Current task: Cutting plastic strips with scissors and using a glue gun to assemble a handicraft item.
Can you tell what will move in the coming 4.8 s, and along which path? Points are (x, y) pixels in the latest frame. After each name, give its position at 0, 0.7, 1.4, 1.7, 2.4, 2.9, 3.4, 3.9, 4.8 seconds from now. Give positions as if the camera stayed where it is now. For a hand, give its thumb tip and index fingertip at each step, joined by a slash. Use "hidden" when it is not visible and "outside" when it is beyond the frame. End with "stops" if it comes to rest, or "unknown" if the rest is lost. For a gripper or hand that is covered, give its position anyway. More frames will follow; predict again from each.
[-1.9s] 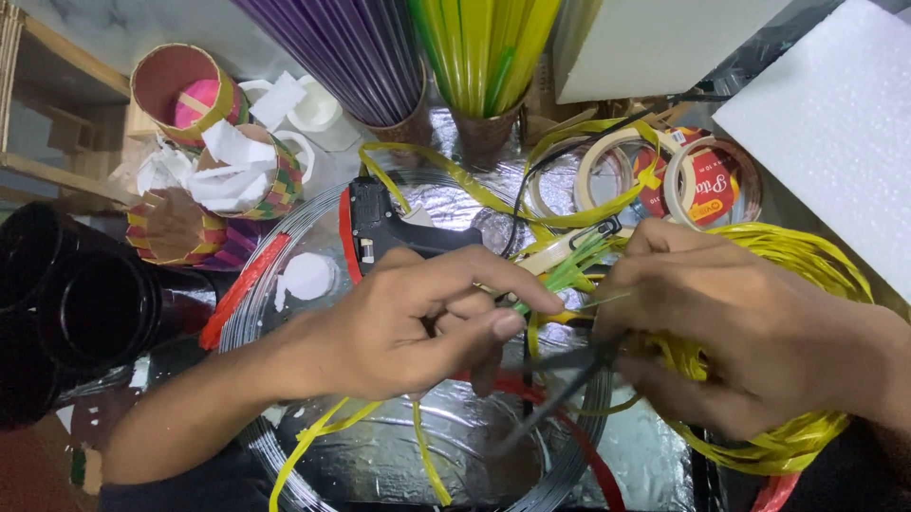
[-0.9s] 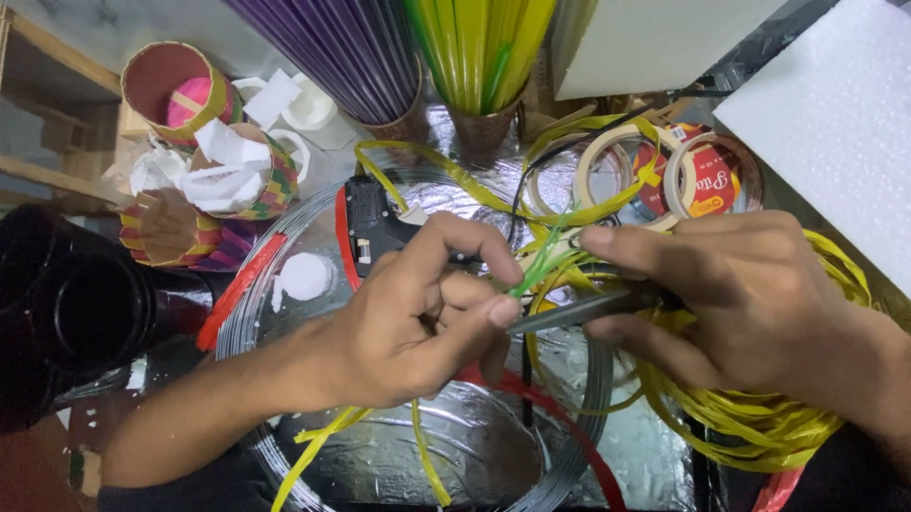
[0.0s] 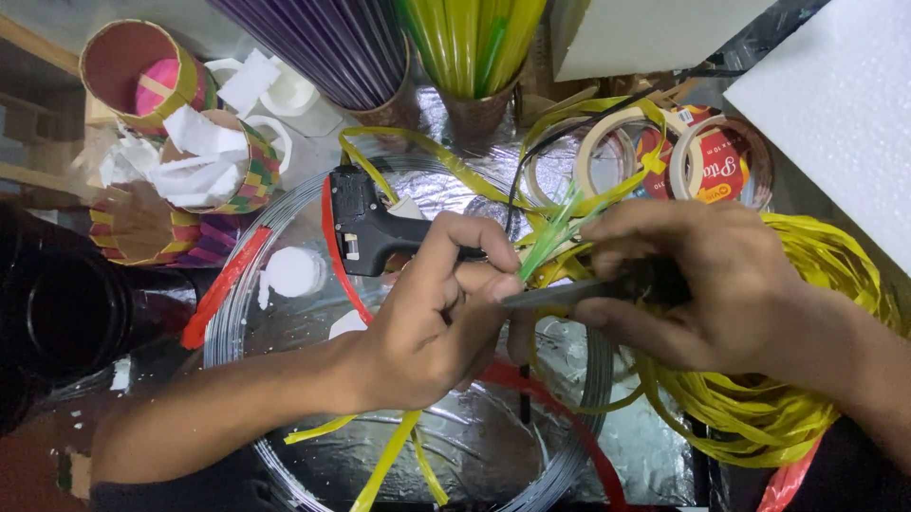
dark metal scissors: (605, 290) (595, 297) (579, 303) (552, 305) (601, 292) (608, 282) (606, 280) (611, 273) (742, 167)
green fringed plastic straw piece: (544, 247) (553, 255) (551, 266) (558, 261) (556, 255) (550, 251) stops
left hand: (507, 290)/(506, 270) (510, 297)/(505, 281) (507, 325)/(495, 299) (506, 317)/(493, 297) (509, 295)/(492, 295) (532, 309)/(537, 300) (535, 314)/(530, 313) (538, 313)/(546, 309) (534, 305)/(523, 308)
right hand: (589, 322)/(598, 234) (580, 330)/(589, 251) (573, 328)/(575, 272) (559, 323)/(558, 282) (563, 313)/(583, 283) (565, 292)/(595, 279) (568, 290)/(593, 285) (573, 275)/(611, 268) (730, 206)/(748, 134)

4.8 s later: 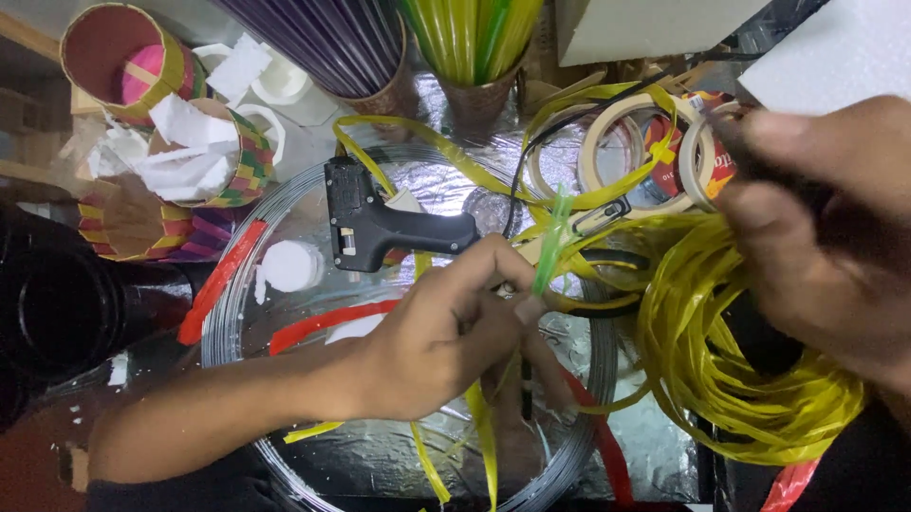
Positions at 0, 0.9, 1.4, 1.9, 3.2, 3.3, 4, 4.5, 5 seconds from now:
dark metal scissors: (762, 159) (656, 307) (622, 330) (633, 320) (707, 221) (715, 244) (638, 328) (750, 258) (683, 300)
green fringed plastic straw piece: (551, 250) (563, 241) (583, 267) (571, 256) (551, 240) (550, 241) (575, 256) (552, 236) (548, 237)
left hand: (539, 307)/(527, 309) (524, 286)/(570, 216) (549, 315)/(579, 283) (542, 303)/(560, 282) (522, 287)/(546, 268) (519, 288)/(540, 269) (541, 316)/(552, 294) (521, 281)/(542, 277) (505, 265)/(536, 268)
right hand: (748, 201)/(770, 123) (609, 264)/(600, 232) (611, 281)/(582, 271) (608, 300)/(581, 278) (722, 229)/(692, 184) (680, 271)/(684, 205) (584, 333)/(591, 273) (665, 295)/(680, 207) (651, 352)/(655, 241)

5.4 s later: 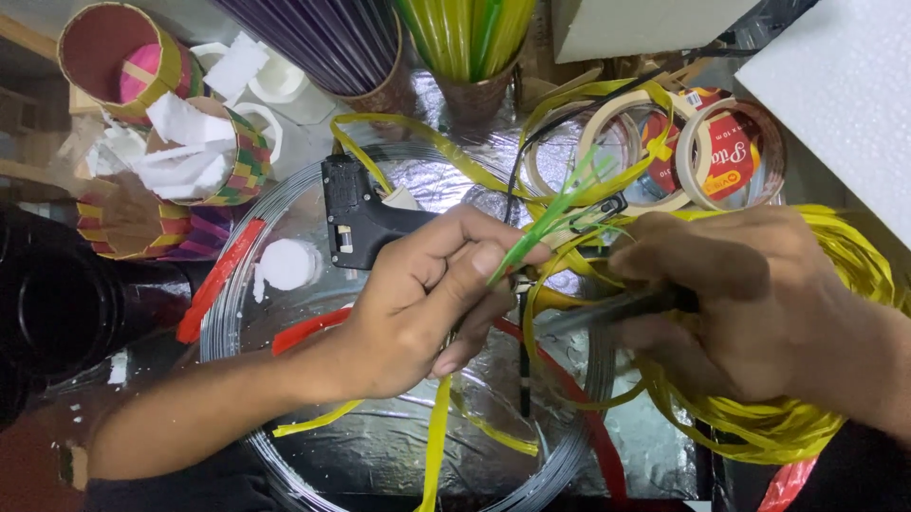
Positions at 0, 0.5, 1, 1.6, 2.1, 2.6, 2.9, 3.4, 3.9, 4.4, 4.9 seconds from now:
dark metal scissors: (626, 306) (626, 273) (597, 281) (603, 267) (611, 262) (610, 260) (627, 234) (779, 196) (664, 320) (608, 380) (606, 381)
green fringed plastic straw piece: (532, 236) (555, 239) (564, 247) (568, 244) (561, 237) (551, 235) (543, 236) (526, 223) (554, 245) (545, 238) (553, 247)
left hand: (492, 251)/(532, 264) (500, 269)/(531, 272) (506, 273)/(540, 276) (503, 280)/(546, 283) (502, 274)/(536, 277) (502, 271)/(538, 286) (504, 260)/(537, 281) (488, 252)/(525, 265) (511, 272)/(541, 285) (509, 267)/(535, 276) (512, 272)/(537, 288)
right hand: (626, 340)/(630, 258) (612, 298)/(629, 189) (601, 305)/(589, 244) (591, 283)/(556, 264) (608, 277)/(555, 261) (583, 260)/(545, 257) (578, 236)/(579, 224) (727, 222)/(738, 228) (587, 291)/(595, 228) (603, 296)/(551, 284) (588, 290)/(544, 288)

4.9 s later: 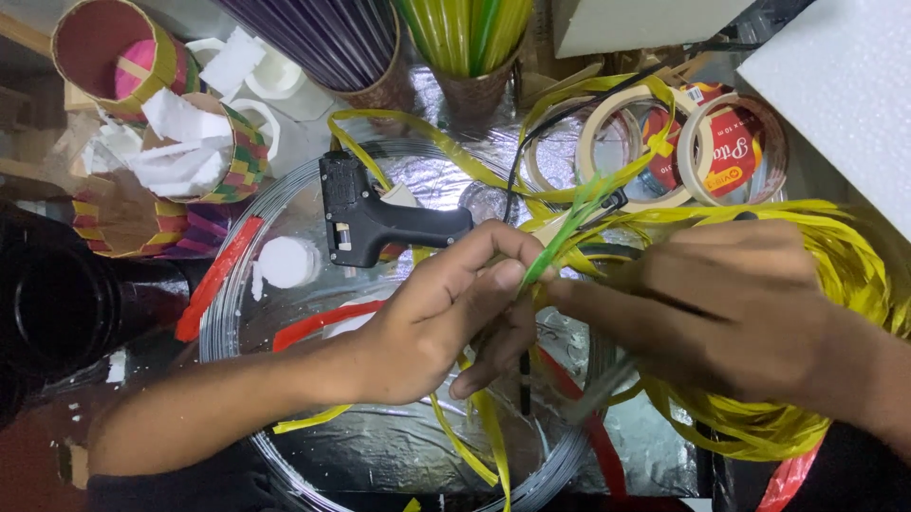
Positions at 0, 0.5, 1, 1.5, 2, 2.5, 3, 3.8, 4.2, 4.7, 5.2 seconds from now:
dark metal scissors: (609, 381) (706, 294) (663, 304) (616, 304) (590, 259) (590, 277) (546, 268) (625, 251) (694, 182) (624, 283) (556, 284)
green fringed plastic straw piece: (555, 245) (547, 235) (562, 254) (521, 213) (540, 227) (560, 252) (565, 254) (555, 263) (547, 239) (530, 222) (570, 261)
left hand: (514, 271)/(539, 286) (498, 258)/(536, 274) (521, 274)/(550, 287) (484, 242)/(524, 255) (492, 257)/(521, 274) (509, 274)/(533, 289) (506, 280)/(550, 287) (531, 296)/(549, 319) (514, 277)/(534, 308) (498, 265)/(534, 287) (529, 298)/(554, 324)
right hand: (591, 288)/(547, 287) (637, 292)/(657, 224) (601, 275)/(603, 236) (605, 341)/(632, 246) (609, 275)/(606, 242) (620, 294)/(585, 234) (635, 249)/(553, 248) (600, 259)/(622, 252) (725, 265)/(724, 139) (623, 303)/(613, 204) (632, 260)/(558, 251)

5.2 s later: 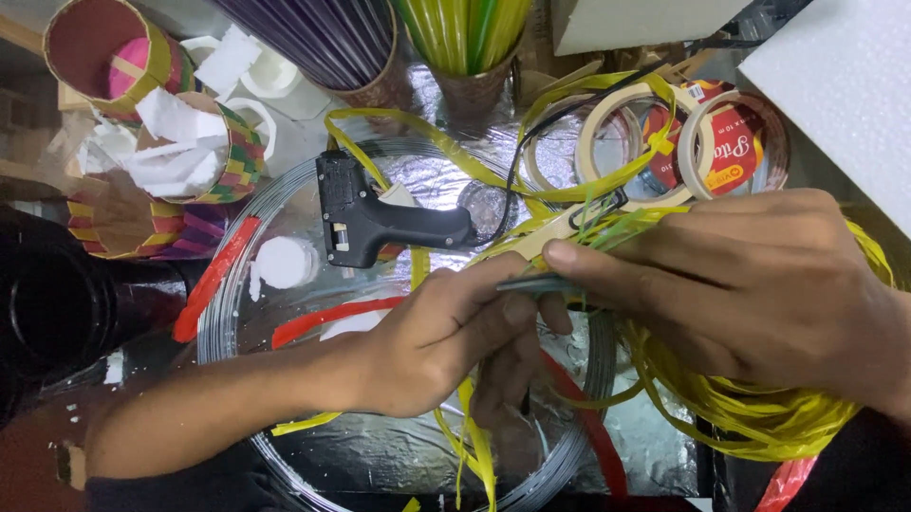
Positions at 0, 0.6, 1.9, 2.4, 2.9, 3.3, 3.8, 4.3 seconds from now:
dark metal scissors: (555, 284) (724, 213) (626, 285) (626, 286) (619, 287) (647, 299) (627, 299) (569, 293)
green fringed plastic straw piece: (569, 262) (563, 256) (558, 264) (560, 262) (560, 263) (560, 262) (555, 274) (549, 276)
left hand: (528, 299)/(553, 325) (529, 297)/(551, 323) (506, 285)/(535, 290) (507, 285)/(536, 290) (507, 285)/(537, 283) (509, 282)/(550, 289) (514, 291)/(542, 299) (511, 290)/(543, 289)
right hand: (632, 260)/(556, 252) (745, 301)/(733, 247) (622, 312)/(617, 234) (621, 313)/(614, 228) (615, 316)/(623, 229) (624, 337)/(606, 252) (614, 332)/(585, 258) (609, 294)/(569, 265)

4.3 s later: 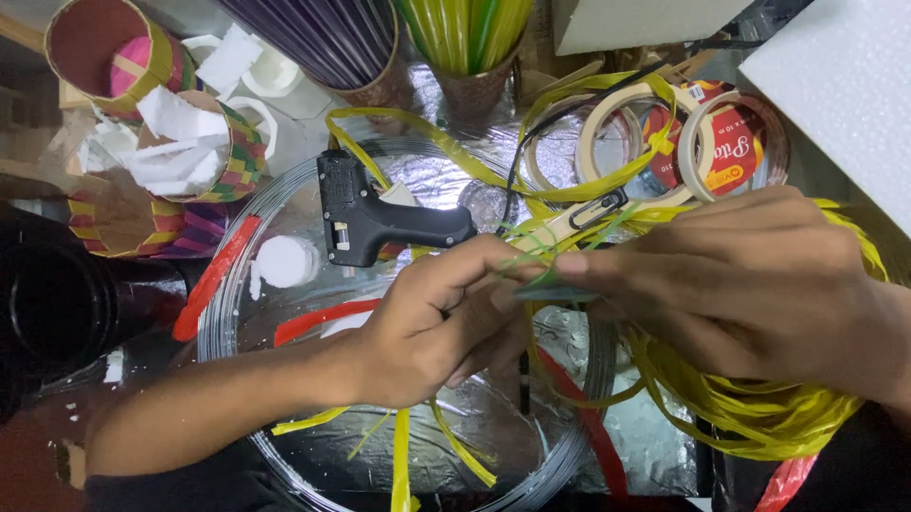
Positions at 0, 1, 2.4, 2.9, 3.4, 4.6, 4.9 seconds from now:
dark metal scissors: (569, 293) (624, 244) (561, 306) (605, 265) (606, 262) (701, 220) (651, 272)
green fringed plastic straw piece: (549, 276) (547, 259) (537, 285) (544, 253) (543, 251) (542, 241) (555, 253)
left hand: (511, 290)/(544, 289) (518, 277)/(543, 296) (513, 293)/(545, 299) (523, 292)/(549, 302) (527, 288)/(557, 308) (523, 273)/(548, 281) (533, 293)/(552, 292)
right hand: (609, 294)/(569, 265) (692, 274)/(588, 234) (609, 286)/(556, 279) (573, 294)/(658, 273) (636, 300)/(555, 266) (668, 242)/(644, 165) (623, 269)/(602, 225)

